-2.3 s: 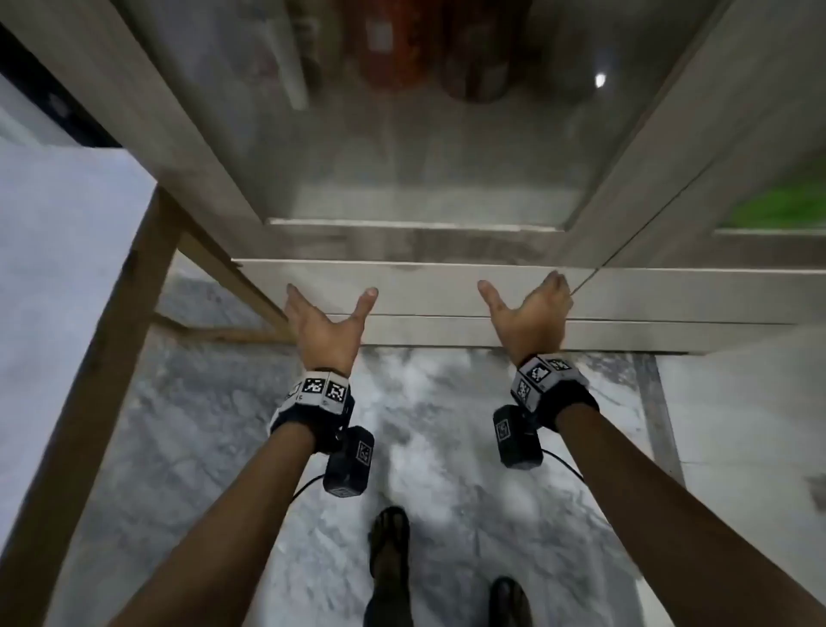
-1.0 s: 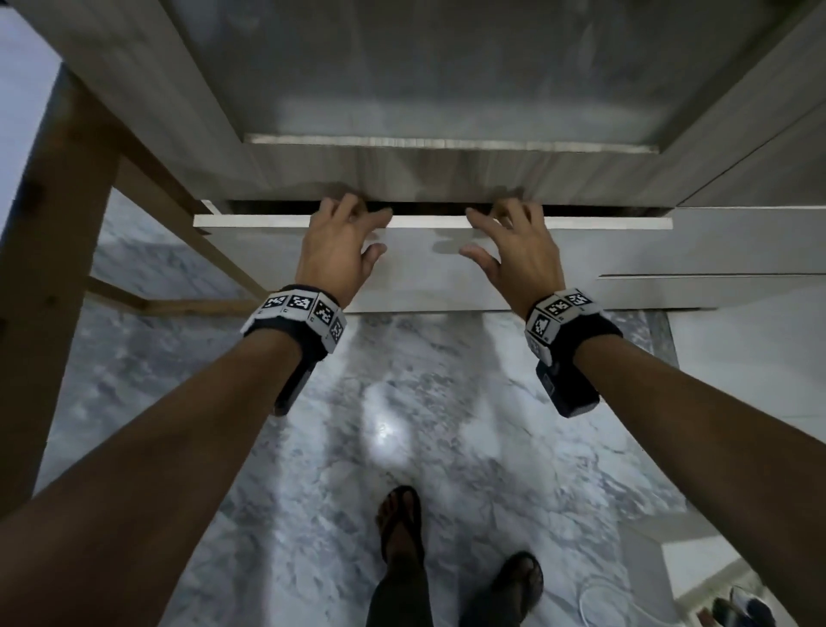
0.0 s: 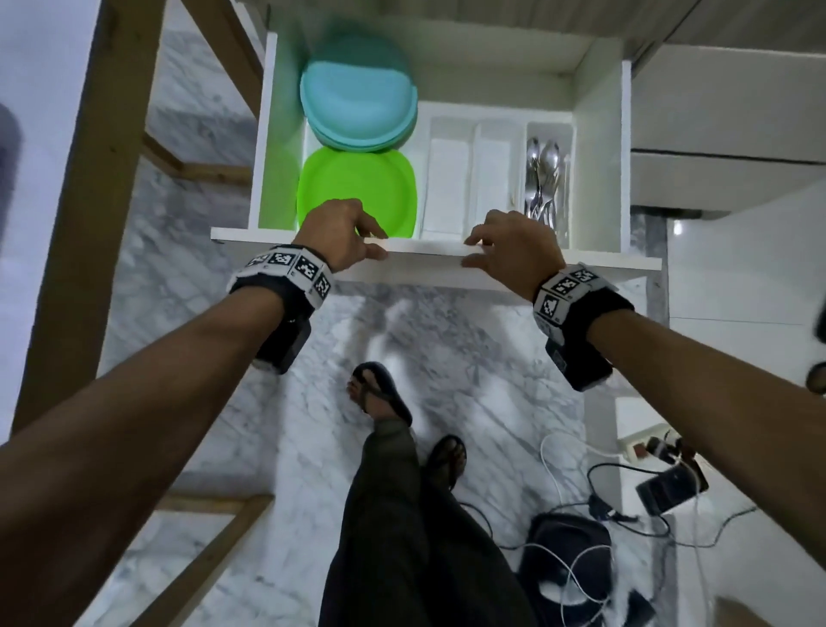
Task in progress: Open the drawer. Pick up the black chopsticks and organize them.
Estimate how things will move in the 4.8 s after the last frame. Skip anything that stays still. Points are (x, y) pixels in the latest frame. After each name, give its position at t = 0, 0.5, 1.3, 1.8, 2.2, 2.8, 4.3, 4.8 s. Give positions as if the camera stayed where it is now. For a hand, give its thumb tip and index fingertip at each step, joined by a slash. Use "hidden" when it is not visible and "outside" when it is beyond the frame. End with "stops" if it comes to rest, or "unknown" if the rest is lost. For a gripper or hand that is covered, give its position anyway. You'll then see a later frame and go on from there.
white drawer: (439, 207) (429, 182) stops
left hand: (389, 256)/(380, 238) (339, 175)/(319, 163) outside outside unknown
right hand: (460, 263)/(472, 246) (428, 192)/(435, 153) unknown

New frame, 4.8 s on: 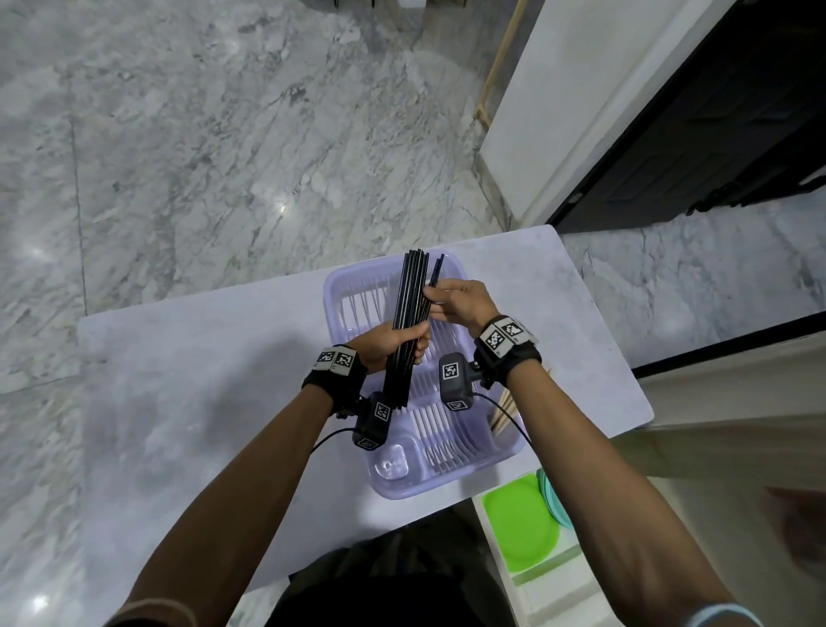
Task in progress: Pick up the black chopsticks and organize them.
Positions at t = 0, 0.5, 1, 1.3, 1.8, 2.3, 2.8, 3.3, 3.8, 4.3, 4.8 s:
bundle of black chopsticks: (408, 328) (409, 334) (407, 338) (405, 338) (409, 338) (411, 343) (413, 350) (412, 353) (410, 353) stops
left hand: (429, 326)/(430, 340) (427, 333)/(435, 343) (426, 337)/(434, 347) (426, 337)/(432, 348) (428, 337)/(434, 347) (427, 342)/(438, 352) (430, 351)/(441, 358) (429, 353)/(441, 361) (428, 358)/(436, 364) stops
right hand: (422, 293)/(428, 292) (424, 291)/(428, 291) (417, 293)/(419, 292) (413, 288)/(415, 290) (415, 286)/(417, 287) (423, 299)/(419, 296) (425, 304)/(426, 302) (425, 303)/(431, 301) (431, 288)/(435, 286) (426, 300)/(430, 293) (430, 289)/(436, 264)

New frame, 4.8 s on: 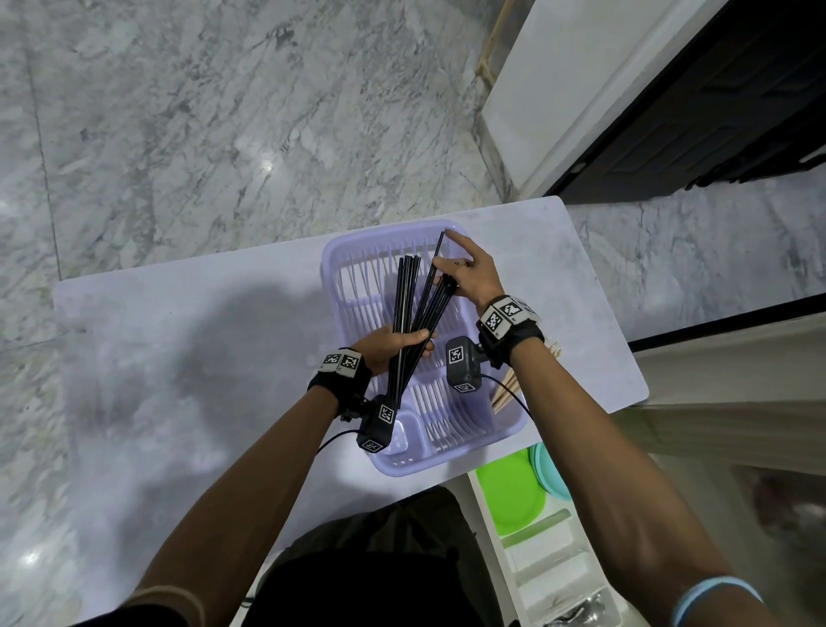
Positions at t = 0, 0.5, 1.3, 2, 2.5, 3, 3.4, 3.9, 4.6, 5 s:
bundle of black chopsticks: (409, 330) (410, 324) (409, 321) (408, 325) (409, 322) (410, 323) (409, 321) (409, 315) (409, 302) (408, 305)
left hand: (429, 332)/(436, 338) (430, 326)/(436, 332) (426, 317)/(433, 329) (424, 320)/(433, 333) (424, 314)/(434, 330) (426, 313)/(435, 332) (425, 316)/(433, 334) (429, 306)/(421, 330) (438, 301)/(413, 315) (437, 307)/(413, 319)
right hand: (437, 263)/(444, 236) (408, 280)/(452, 239) (421, 275)/(417, 270) (413, 287)/(415, 291) (414, 282)/(414, 279) (405, 281)/(410, 285) (412, 278)/(410, 281) (420, 263)/(426, 258) (435, 239)/(438, 232) (445, 223)/(448, 224)

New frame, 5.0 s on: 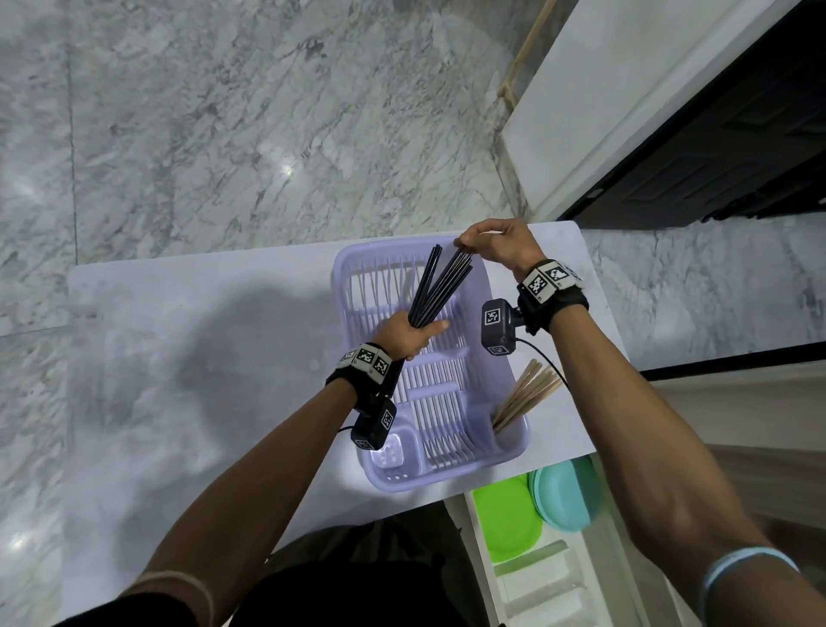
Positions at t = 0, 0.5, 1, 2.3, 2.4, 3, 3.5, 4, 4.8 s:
bundle of black chopsticks: (418, 321) (406, 330) (404, 328) (402, 327) (403, 329) (407, 331) (396, 330) stops
small bunch of black chopsticks: hidden (492, 222) hidden (482, 329) (472, 319) (472, 250) (486, 283) (479, 323) (483, 330)
left hand: (446, 324)/(422, 335) (429, 333)/(402, 349) (427, 330)/(417, 349) (425, 331)/(417, 345) (424, 333)/(420, 346) (430, 335)/(414, 352) (420, 330)/(417, 345) (421, 326)/(419, 331) (428, 325)/(421, 331)
right hand: (461, 242)/(464, 243) (548, 176)/(542, 162) (429, 240)/(437, 246) (423, 252)/(425, 251) (436, 236)/(437, 236) (513, 194)/(509, 185) (473, 195)/(479, 200) (418, 269)/(421, 260) (408, 266)/(422, 244)

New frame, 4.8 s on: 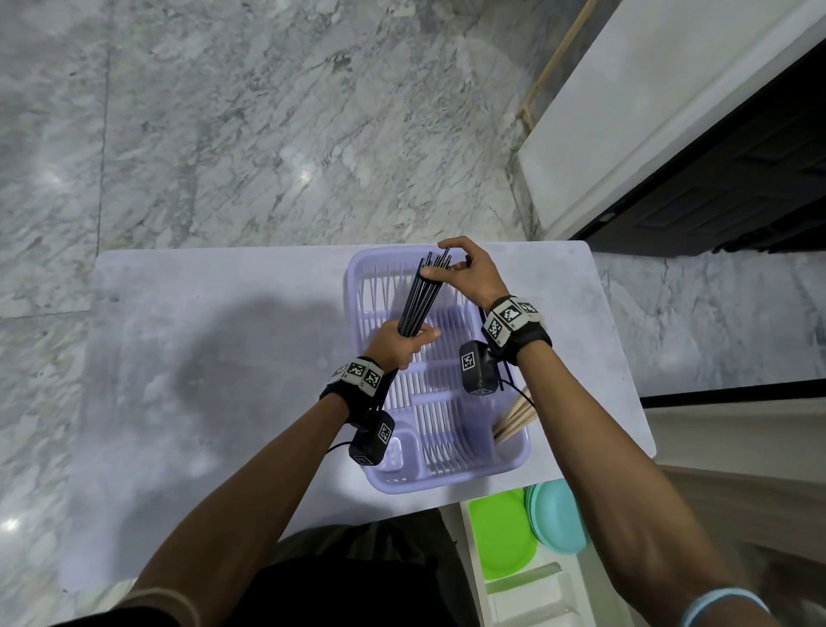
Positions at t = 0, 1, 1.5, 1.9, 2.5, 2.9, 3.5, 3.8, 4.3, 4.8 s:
bundle of black chopsticks: (408, 328) (408, 326) (410, 327) (411, 327) (410, 327) (413, 326) (422, 327) stops
small bunch of black chopsticks: (490, 339) (478, 325) (476, 329) (473, 327) (480, 328) (477, 328) (473, 331) (474, 329) (480, 325) (505, 309)
left hand: (437, 330)/(430, 337) (437, 329)/(422, 344) (441, 329)/(425, 340) (441, 332)/(426, 342) (439, 330)/(421, 341) (443, 330)/(427, 342) (453, 334)/(437, 342) stops
right hand: (422, 271)/(437, 252) (444, 258)/(448, 249) (446, 274)/(454, 244) (442, 272)/(450, 246) (444, 273)/(455, 255) (449, 272)/(464, 249) (431, 273)/(458, 250) (441, 272)/(458, 251) (441, 270)/(451, 243) (447, 269)/(450, 265)

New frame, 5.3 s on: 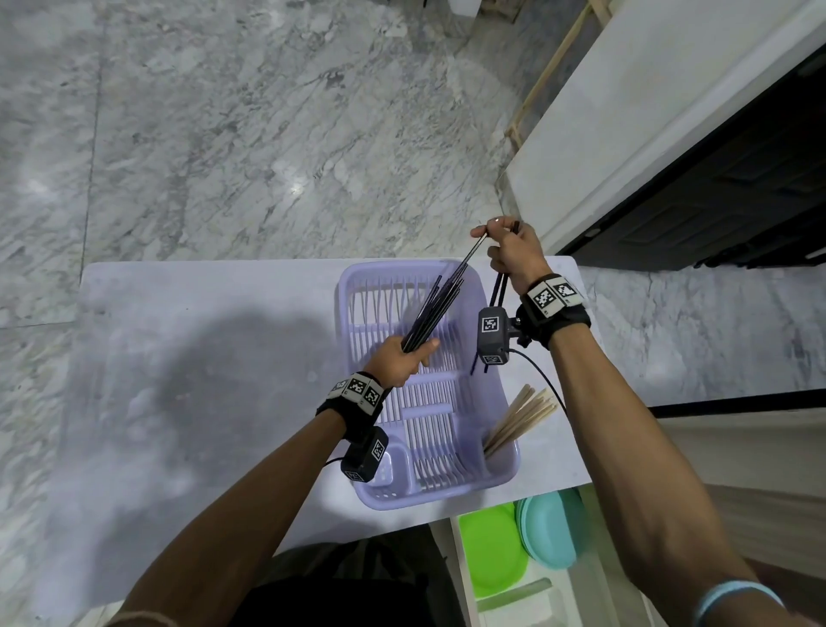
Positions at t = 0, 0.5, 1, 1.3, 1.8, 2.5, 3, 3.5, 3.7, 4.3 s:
bundle of black chopsticks: (416, 337) (408, 344) (421, 332) (427, 328) (425, 326) (431, 333) (413, 315) (396, 302) (391, 296) (380, 284)
small bunch of black chopsticks: (498, 295) (498, 294) (501, 304) (493, 323) (499, 287) (483, 269) (503, 220) (454, 295) (448, 297) (421, 288)
left hand: (435, 342)/(424, 365) (430, 346)/(404, 364) (440, 337)/(414, 352) (449, 334)/(421, 349) (448, 329)/(428, 349) (452, 350)/(429, 353) (446, 329)/(422, 332) (427, 275)/(399, 315) (420, 283)/(400, 315) (406, 275)/(393, 301)
right hand: (492, 228)/(496, 229) (564, 197)/(556, 226) (473, 193)/(480, 237) (435, 226)/(450, 264) (514, 188)/(515, 228) (506, 172)/(517, 211) (485, 205)/(484, 242) (450, 293)/(458, 296) (444, 294)/(451, 294) (431, 285)/(477, 237)

